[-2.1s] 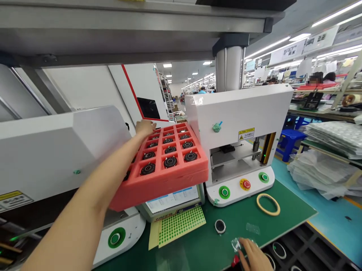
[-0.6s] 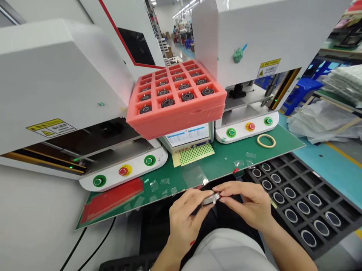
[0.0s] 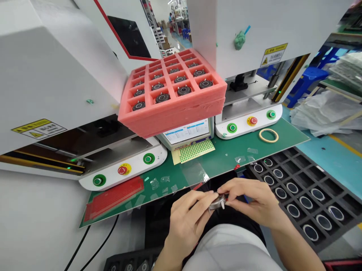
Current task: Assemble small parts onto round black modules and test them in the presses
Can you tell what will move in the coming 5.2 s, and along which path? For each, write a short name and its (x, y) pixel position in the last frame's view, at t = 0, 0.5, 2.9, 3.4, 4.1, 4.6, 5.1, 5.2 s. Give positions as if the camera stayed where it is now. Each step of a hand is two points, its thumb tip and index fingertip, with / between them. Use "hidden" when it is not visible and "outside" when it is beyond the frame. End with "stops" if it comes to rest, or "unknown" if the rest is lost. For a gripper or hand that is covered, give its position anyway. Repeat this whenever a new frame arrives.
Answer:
round black watch module: hidden hidden hidden hidden outside outside (183, 240) (193, 236)
left hand: (211, 204)/(218, 195) (211, 202)/(216, 194) (170, 48)/(165, 46) (171, 154)/(173, 159) outside outside (183, 245)/(182, 233) (196, 237)/(194, 226)

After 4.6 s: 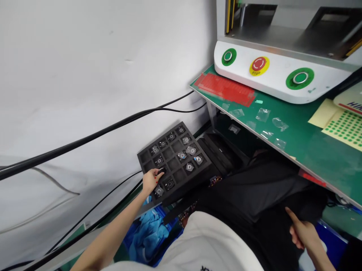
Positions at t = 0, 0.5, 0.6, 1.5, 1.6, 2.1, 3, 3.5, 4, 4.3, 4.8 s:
round black watch module: (161, 172) (260, 195) (286, 216) (349, 233) (352, 234) (343, 230) outside outside (339, 259) (334, 261) (339, 270)
left hand: (164, 169)/(162, 169) (260, 199)/(266, 190) (295, 225)/(314, 220) (348, 248)/outside (348, 244)/outside (336, 247)/outside outside outside (348, 268)/outside outside outside
right hand: (284, 208)/(293, 230) (286, 221)/(278, 210) (309, 235)/(295, 218) outside (323, 267)/(331, 269) outside outside outside outside outside outside

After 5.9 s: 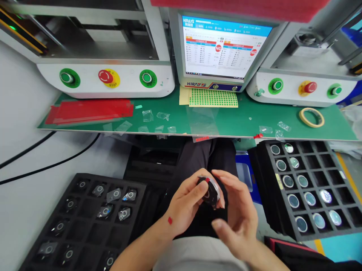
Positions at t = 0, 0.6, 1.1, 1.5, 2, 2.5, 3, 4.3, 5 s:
round black watch module: (210, 192) (217, 207) (217, 209) (219, 211) (223, 215) (222, 212) (222, 209) (227, 125) (227, 125)
left hand: (210, 183)/(219, 198) (212, 184)/(228, 208) (217, 185)/(225, 211) (221, 189)/(230, 214) (222, 194)/(234, 217) (220, 192)/(232, 213) (219, 190)/(231, 209) (188, 145)/(197, 146) (195, 159)/(202, 160)
right hand: (214, 213)/(220, 181) (216, 225)/(237, 194) (215, 226)/(240, 193) (218, 229)/(244, 201) (220, 235)/(245, 203) (224, 234)/(242, 201) (220, 226)/(243, 189) (209, 171)/(209, 173) (198, 198)/(198, 200)

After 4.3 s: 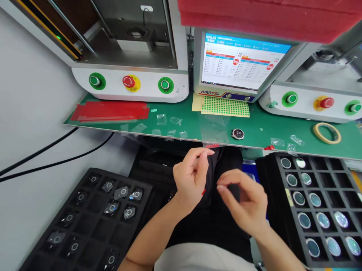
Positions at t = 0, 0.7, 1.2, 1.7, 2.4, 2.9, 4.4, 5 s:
round black watch module: (74, 246) (74, 246) (74, 246) (70, 251) (176, 213) (209, 224) (221, 218) (206, 195)
left hand: (205, 153)/(212, 155) (212, 168)/(218, 170) (119, 191)/(120, 194) (79, 242)/(74, 244) (182, 208)/(187, 193) (216, 257)/(218, 207) (219, 230)/(226, 201) (199, 196)/(216, 182)
right hand: (222, 181)/(222, 182) (210, 207)/(211, 209) unknown

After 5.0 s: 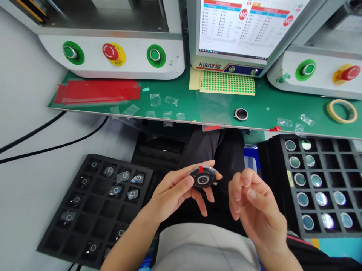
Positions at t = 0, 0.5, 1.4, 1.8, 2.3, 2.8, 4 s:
round black watch module: (203, 178) (201, 195) (220, 198) (218, 196) (224, 219) (226, 224) (230, 219)
left hand: (196, 179)/(215, 164) (203, 187)/(212, 195) (221, 207)/(230, 194) (222, 200)/(232, 197) (220, 196)/(235, 212) (225, 199)/(234, 218) (226, 195)/(236, 212)
right hand: (246, 189)/(245, 189) (236, 193)/(238, 195) (224, 201)/(220, 187) (225, 206)/(227, 186) (222, 242)/(246, 214) (219, 251)/(245, 206) (228, 250)/(249, 202)

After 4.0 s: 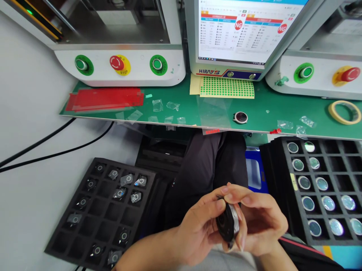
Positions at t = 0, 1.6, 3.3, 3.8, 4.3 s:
round black watch module: (228, 221) (259, 149) (227, 92) stops
round black watch module: (354, 8) (354, 8) hidden outside (294, 95)
left hand: (224, 197)/(234, 214) (239, 131)/(251, 144) unknown
right hand: (226, 252)/(246, 204) (261, 162)/(279, 155) unknown

